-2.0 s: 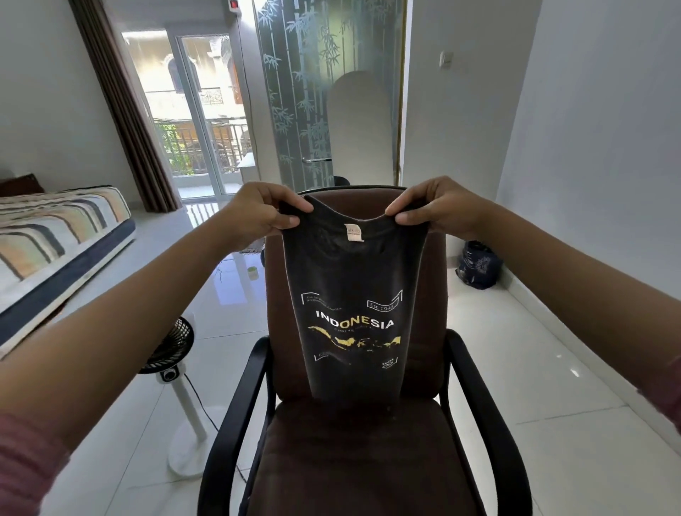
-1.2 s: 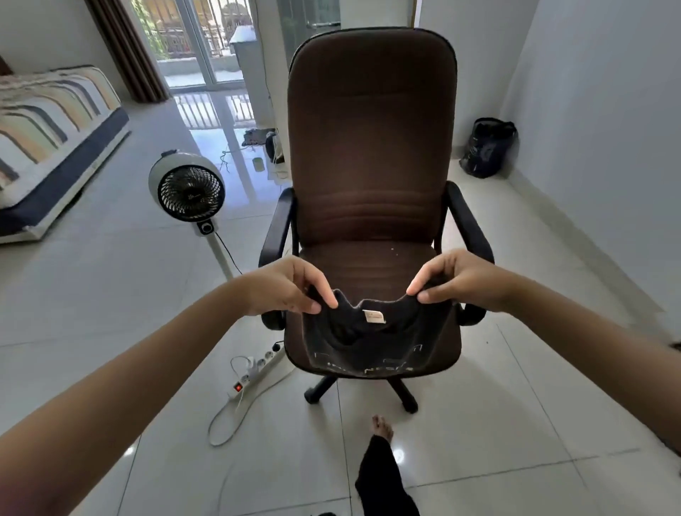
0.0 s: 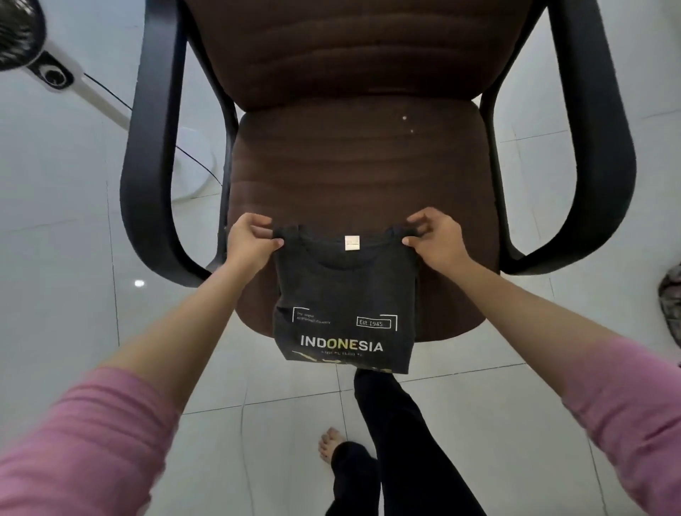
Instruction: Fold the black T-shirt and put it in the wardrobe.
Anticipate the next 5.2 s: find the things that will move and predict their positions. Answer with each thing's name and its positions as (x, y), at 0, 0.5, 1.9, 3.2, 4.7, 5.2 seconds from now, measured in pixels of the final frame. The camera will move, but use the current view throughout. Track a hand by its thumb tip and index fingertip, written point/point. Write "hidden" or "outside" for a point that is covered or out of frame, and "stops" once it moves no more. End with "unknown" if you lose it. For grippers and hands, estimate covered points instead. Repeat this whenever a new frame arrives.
black Indonesia T-shirt: (346, 303) (346, 300) (329, 387) hidden hidden hidden
left hand: (284, 241)/(270, 226) (288, 243)/(276, 235) (285, 338)/(292, 324) unknown
right hand: (403, 242)/(409, 226) (411, 249)/(424, 240) (408, 397)/(420, 375) unknown

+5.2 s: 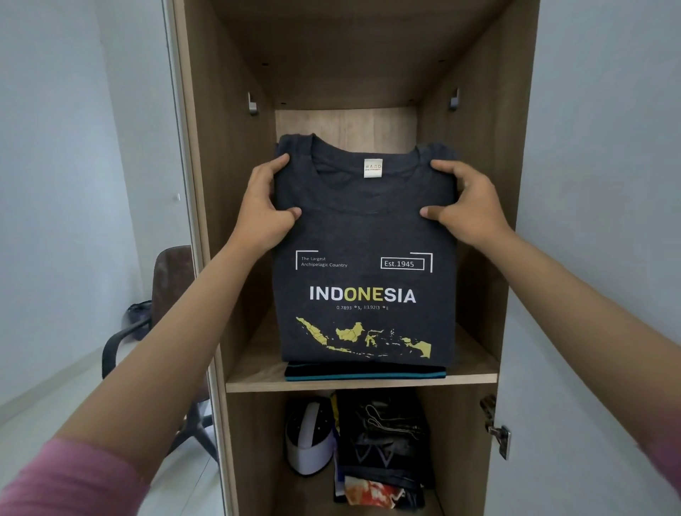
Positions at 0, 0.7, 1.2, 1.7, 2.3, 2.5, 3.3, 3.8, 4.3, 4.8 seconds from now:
black Indonesia T-shirt: (366, 255) (361, 299) (360, 327) (359, 329) (332, 312) (332, 312) (332, 312) (332, 312) (332, 312) hidden
white wardrobe door: (601, 255) (601, 255) (601, 255) (601, 255) (601, 255) (601, 255) outside outside (436, 424) (381, 341)
left hand: (301, 210)/(287, 157) (310, 242)/(294, 208) (350, 334)/(341, 321) (349, 336)/(341, 322) (454, 472)/(419, 410) outside unknown
right hand: (418, 210)/(432, 162) (400, 246)/(405, 209) (363, 333)/(368, 319) (366, 335)/(374, 319) (504, 465)/(489, 415) outside unknown

